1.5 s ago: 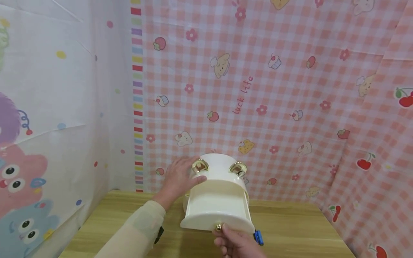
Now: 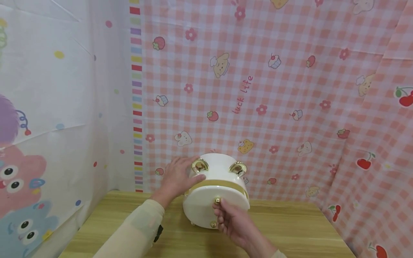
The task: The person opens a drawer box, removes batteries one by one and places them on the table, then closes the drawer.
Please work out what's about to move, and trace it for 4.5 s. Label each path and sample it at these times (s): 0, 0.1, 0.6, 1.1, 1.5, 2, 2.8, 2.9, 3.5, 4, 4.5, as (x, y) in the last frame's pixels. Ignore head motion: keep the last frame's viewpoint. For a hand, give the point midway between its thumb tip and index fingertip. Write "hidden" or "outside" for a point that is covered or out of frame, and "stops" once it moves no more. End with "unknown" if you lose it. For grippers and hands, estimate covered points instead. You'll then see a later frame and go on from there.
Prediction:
right hand: (215, 199) (215, 197) (215, 194) (216, 191) (216, 191) (216, 204) (212, 206) (212, 206) (213, 206) (212, 209) (212, 215)

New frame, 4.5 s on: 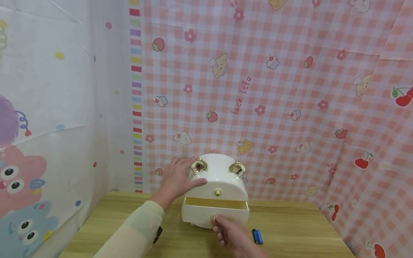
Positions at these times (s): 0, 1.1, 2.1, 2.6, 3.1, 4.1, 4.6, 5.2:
white rectangular drawer with gold knob: (215, 218) (216, 232) (217, 237) (218, 240) stops
right hand: (211, 214) (213, 232) (213, 237) (213, 240) (214, 242) (223, 230) (220, 213) unknown

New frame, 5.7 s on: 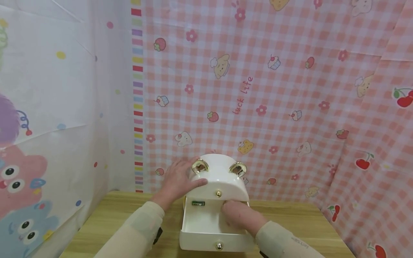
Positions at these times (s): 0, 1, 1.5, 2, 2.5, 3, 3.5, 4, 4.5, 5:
yellow-green battery: hidden (230, 219) (228, 217) (258, 203) (273, 221) (270, 236) (265, 237) stops
right hand: (229, 214) (229, 220) (226, 219) (249, 204) (265, 219) (264, 231) (259, 231) (257, 231) (258, 232) (260, 220)

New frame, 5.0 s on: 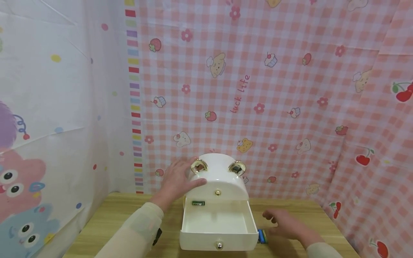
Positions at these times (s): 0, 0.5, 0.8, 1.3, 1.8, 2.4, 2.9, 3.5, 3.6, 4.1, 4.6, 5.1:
dark green battery: (198, 203) (198, 203) (198, 203) (198, 203) (196, 203) (196, 203) (200, 209) (205, 218) (207, 219) (212, 221) (212, 219) (219, 214)
right hand: (261, 219) (247, 203) (225, 209) (202, 215) (198, 211) (196, 210) (202, 215) (208, 218) (210, 219) (211, 222) (210, 218) (217, 209)

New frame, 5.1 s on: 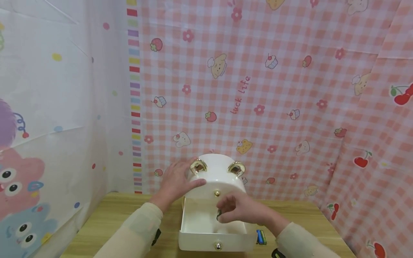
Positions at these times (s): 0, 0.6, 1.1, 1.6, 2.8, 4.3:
dark green battery: (219, 214) (256, 199) (275, 207) (277, 220) (267, 236) hidden
right hand: (217, 210) (252, 191) (268, 201) (269, 214) (262, 229) (256, 228)

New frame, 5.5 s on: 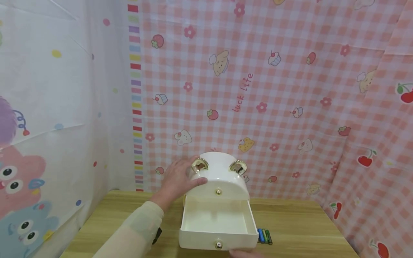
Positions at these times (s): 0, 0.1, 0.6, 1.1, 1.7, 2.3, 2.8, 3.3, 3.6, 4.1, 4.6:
white rectangular drawer with gold knob: (218, 241) (218, 241) (219, 240) (218, 240) (217, 237) (216, 223) (217, 213) (216, 209) stops
right hand: (225, 247) (222, 248) (215, 244) (213, 243) (214, 238) (213, 223) (214, 211) (214, 205) (213, 205) (216, 210) (214, 221)

